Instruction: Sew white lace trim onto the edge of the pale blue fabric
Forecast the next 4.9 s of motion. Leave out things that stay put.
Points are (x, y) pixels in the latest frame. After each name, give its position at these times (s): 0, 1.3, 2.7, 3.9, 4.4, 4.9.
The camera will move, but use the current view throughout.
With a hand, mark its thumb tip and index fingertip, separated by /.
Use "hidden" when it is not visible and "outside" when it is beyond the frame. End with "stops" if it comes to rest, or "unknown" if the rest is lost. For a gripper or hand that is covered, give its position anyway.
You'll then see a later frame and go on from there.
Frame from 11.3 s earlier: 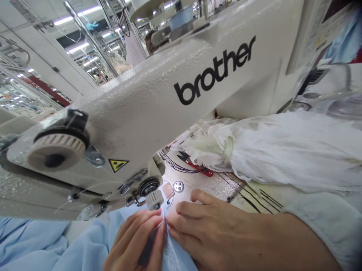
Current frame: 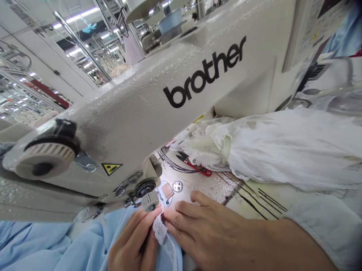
white lace trim: (163, 237) (155, 237) (164, 237) (163, 234) (162, 235) (167, 236)
right hand: (177, 258)/(170, 226) outside/(165, 222) (177, 259)/(169, 232) (177, 254)/(172, 232) (176, 256)/(172, 233) (177, 251)/(175, 230)

